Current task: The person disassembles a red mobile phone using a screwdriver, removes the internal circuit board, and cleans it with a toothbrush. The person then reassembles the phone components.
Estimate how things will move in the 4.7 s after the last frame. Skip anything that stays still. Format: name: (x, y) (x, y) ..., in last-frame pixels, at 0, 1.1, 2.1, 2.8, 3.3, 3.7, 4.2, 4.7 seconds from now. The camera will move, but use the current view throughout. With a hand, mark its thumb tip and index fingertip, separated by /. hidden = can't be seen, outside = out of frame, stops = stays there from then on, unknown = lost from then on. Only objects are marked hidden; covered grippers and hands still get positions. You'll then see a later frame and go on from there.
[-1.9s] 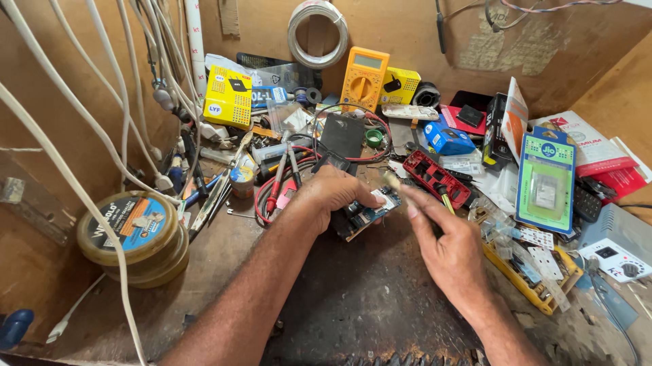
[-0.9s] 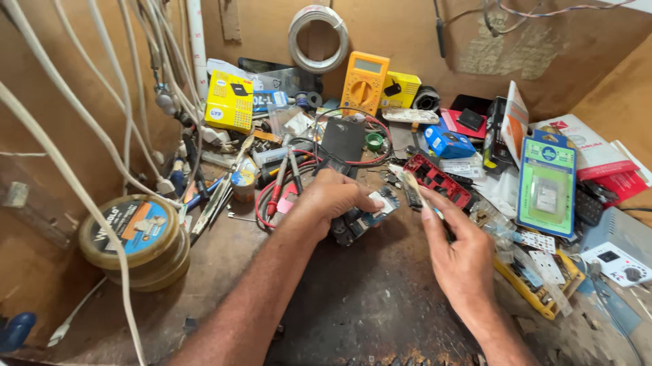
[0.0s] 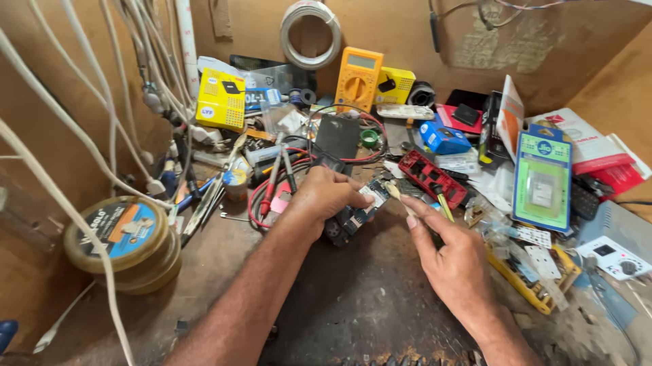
phone circuit board: (357, 212) (358, 214) (367, 214) (369, 208) (372, 208) (368, 208) (370, 201) (371, 201)
green and white toothbrush: (414, 213) (416, 201) (386, 205) (405, 194) (392, 196) (403, 204) (430, 179) (409, 183)
left hand: (371, 200)/(364, 192) (371, 200)/(368, 198) (376, 191)/(380, 182) (369, 186)/(376, 183) (370, 187)/(376, 181) (367, 185)/(373, 181) (365, 181)/(366, 170) (359, 177)/(364, 172)
right hand: (411, 221)/(409, 198) (415, 203)/(416, 183) (382, 215)/(383, 183) (396, 197)/(398, 169) (391, 205)/(390, 180) (397, 212)/(399, 187) (422, 196)/(427, 191) (412, 190)/(412, 174)

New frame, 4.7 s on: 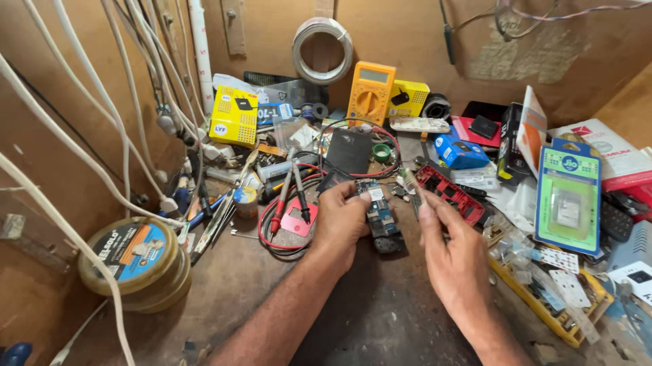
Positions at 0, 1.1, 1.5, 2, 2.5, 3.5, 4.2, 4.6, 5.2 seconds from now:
phone circuit board: (381, 217) (374, 203) (371, 200) (372, 204) (391, 202) (378, 215) (376, 219) (378, 218) (375, 222)
green and white toothbrush: (420, 200) (393, 244) (394, 239) (421, 217) (443, 203) (427, 198) (414, 218) (417, 217) (404, 219)
left hand: (368, 192)/(374, 187) (360, 186)/(365, 183) (358, 186)/(363, 183) (357, 185)/(364, 183) (375, 182)/(376, 178) (375, 204)/(383, 195) stops
right hand: (422, 208)/(422, 191) (392, 252)/(386, 229) (393, 247)/(390, 222) (420, 228)/(431, 209) (421, 225)/(435, 203) (426, 206)/(424, 191) (416, 229)/(412, 204) (421, 230)/(417, 204) (402, 229)/(398, 207)

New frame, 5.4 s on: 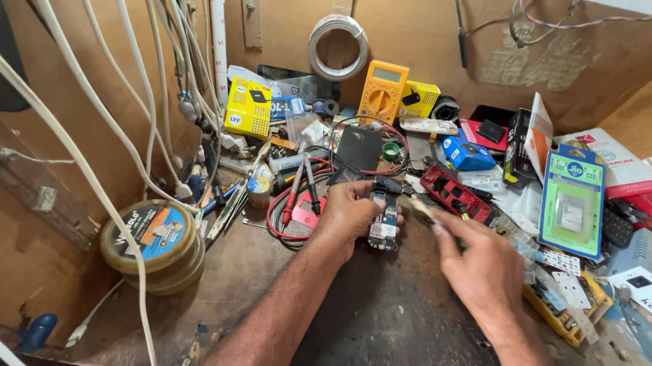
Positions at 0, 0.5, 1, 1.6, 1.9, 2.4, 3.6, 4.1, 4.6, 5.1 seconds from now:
green and white toothbrush: (436, 221) (431, 208) (408, 220) (419, 231) (412, 232) (423, 221) (420, 212) (438, 213) (424, 216) (436, 216)
right hand: (438, 231)/(437, 210) (437, 222)/(436, 199) (414, 233)/(407, 209) (423, 241)/(417, 218) (418, 244)/(412, 222) (424, 234)/(421, 211) (428, 229)/(423, 206) (438, 224)/(439, 200) (429, 230)/(421, 203) (440, 229)/(441, 211)

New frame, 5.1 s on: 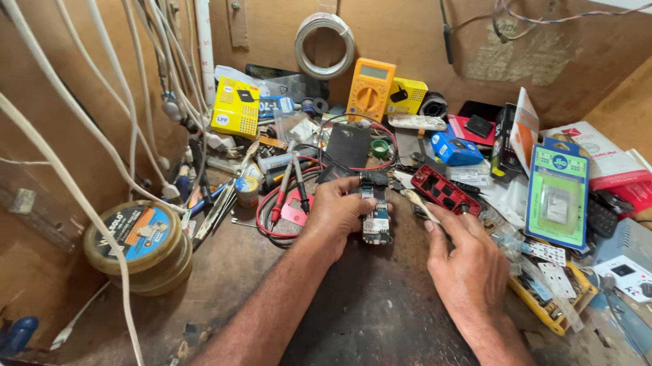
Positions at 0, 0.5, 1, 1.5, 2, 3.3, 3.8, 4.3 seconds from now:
phone circuit board: (375, 209) (376, 211) (382, 206) (386, 205) (384, 200) (386, 197) (389, 198) (392, 197)
green and white toothbrush: (428, 213) (424, 219) (420, 226) (423, 224) (421, 227) (425, 230) stops
left hand: (374, 201)/(380, 186) (339, 162)/(371, 183) (347, 160)/(373, 176) (377, 189)/(382, 178) (375, 188)/(378, 172) (379, 188)/(382, 169) (383, 188)/(384, 167) (383, 186)/(386, 164)
right hand: (431, 227)/(432, 209) (428, 230)/(431, 212) (422, 234)/(431, 211) (421, 225)/(427, 206) (397, 238)/(411, 207) (409, 227)/(412, 230) (406, 235)/(410, 234) (408, 233)/(410, 229)

